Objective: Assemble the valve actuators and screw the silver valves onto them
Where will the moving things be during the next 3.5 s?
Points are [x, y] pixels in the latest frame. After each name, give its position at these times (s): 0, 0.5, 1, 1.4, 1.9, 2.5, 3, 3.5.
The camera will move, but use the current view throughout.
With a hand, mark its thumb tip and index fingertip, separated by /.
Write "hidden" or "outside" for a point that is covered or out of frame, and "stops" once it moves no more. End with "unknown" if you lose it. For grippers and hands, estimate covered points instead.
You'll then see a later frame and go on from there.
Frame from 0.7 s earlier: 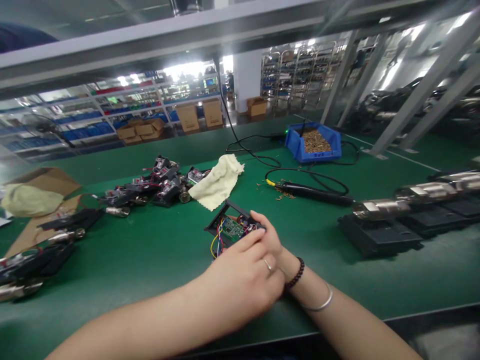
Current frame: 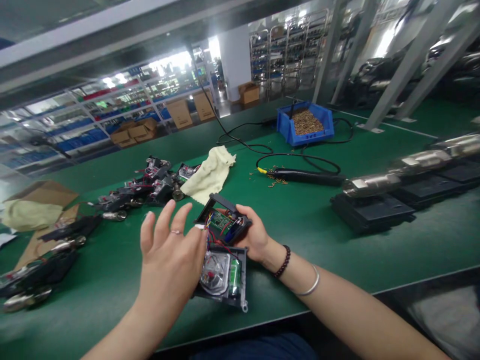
black actuator with silver valve: [223, 254] [228, 250] [225, 247] [225, 249] [233, 253] [232, 272] [229, 285] [226, 291]
left hand: [206, 238]/[208, 242] [221, 266]/[246, 256] [235, 278]/[244, 279] [227, 268]/[212, 243] [226, 278]/[227, 255] [225, 287]/[197, 272] [228, 306]/[191, 271] [200, 302]/[200, 264]
right hand: [233, 206]/[218, 211] [234, 207]/[218, 210] [234, 207]/[217, 211] [235, 210]/[218, 214] [229, 243]/[221, 227] [228, 288]/[218, 250] [227, 307]/[209, 266] [229, 313]/[205, 273]

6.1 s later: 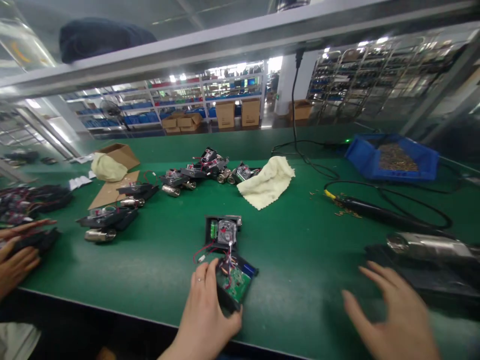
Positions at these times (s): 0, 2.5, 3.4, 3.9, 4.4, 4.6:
black actuator with silver valve: [228, 260] [409, 274] [412, 276] [372, 262] [380, 273] [411, 273]
left hand: [227, 300]/[216, 259] [324, 259]/[329, 277] [301, 267]/[325, 256] [302, 280]/[305, 285] [289, 269]/[277, 239] [290, 280]/[286, 250]

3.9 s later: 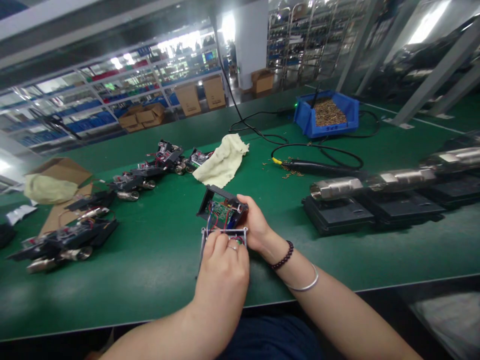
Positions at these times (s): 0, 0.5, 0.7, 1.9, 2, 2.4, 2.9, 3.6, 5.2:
black actuator with silver valve: [223, 228] [228, 234] [233, 229] [247, 243] [247, 248] [250, 249] [247, 256] [250, 315] hidden
left hand: [234, 250]/[241, 252] [225, 243]/[209, 221] [225, 252]/[221, 228] [230, 269]/[197, 243] [231, 271]/[193, 243] [233, 273]/[194, 240] [204, 257]/[211, 234] [233, 356]/[221, 291] [79, 244]/[72, 243]

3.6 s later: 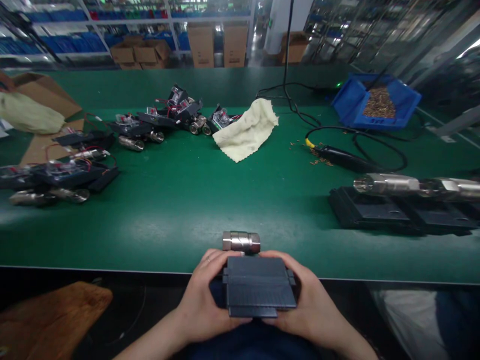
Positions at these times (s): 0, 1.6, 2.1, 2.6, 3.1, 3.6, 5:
black actuator with silver valve: [257, 280] hidden [334, 197] stops
black actuator with silver valve: [81, 180] [72, 182] [152, 201] [226, 241] [253, 210] [258, 224] [288, 207]
left hand: [256, 317]/[244, 259] [72, 184]/[62, 182] [159, 201]/[156, 197] [220, 222]/[229, 215] [229, 241]/[224, 216] [288, 202]/[287, 207] [271, 215]/[299, 202]

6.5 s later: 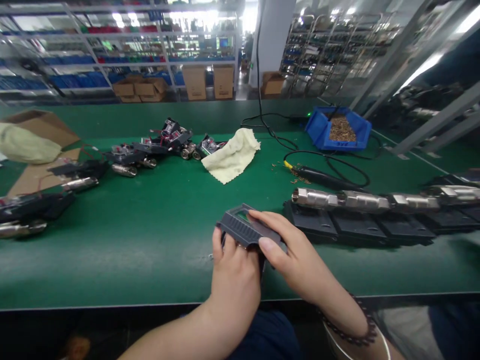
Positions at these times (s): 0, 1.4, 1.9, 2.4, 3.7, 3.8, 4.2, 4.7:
black actuator with silver valve: [247, 236] [244, 258] [244, 259] [239, 287] [194, 239] [195, 242] [195, 258] [199, 258]
pale yellow cloth: [233, 156] [233, 156] [233, 156] [233, 156] [233, 156] [233, 157] [194, 221] [202, 219]
left hand: [251, 249]/[261, 228] [245, 281]/[222, 239] [244, 284]/[223, 240] [227, 282]/[228, 243] [199, 253]/[186, 233] [199, 255]/[187, 234] [204, 257]/[194, 236] [203, 258]/[192, 238]
right hand: [258, 236]/[247, 214] [253, 281]/[239, 240] [253, 280]/[238, 240] [249, 311]/[244, 259] [227, 188]/[220, 176] [222, 181]/[218, 175] [184, 229]/[191, 236] [184, 237]/[182, 235]

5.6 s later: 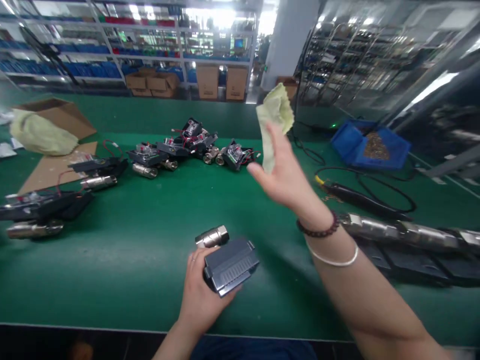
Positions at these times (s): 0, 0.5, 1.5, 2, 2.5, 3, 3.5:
black actuator with silver valve: [229, 262] [265, 279] hidden hidden hidden hidden hidden
black actuator with silver valve: [43, 212] [43, 212] [43, 212] [114, 234] [171, 253] [214, 265] [242, 250]
pale yellow cloth: [275, 120] [275, 160] stops
left hand: [230, 278]/[217, 252] [255, 309]/[275, 293] [109, 212]/[101, 203] unknown
right hand: [253, 163]/[263, 125] [279, 304]/[273, 285] unknown

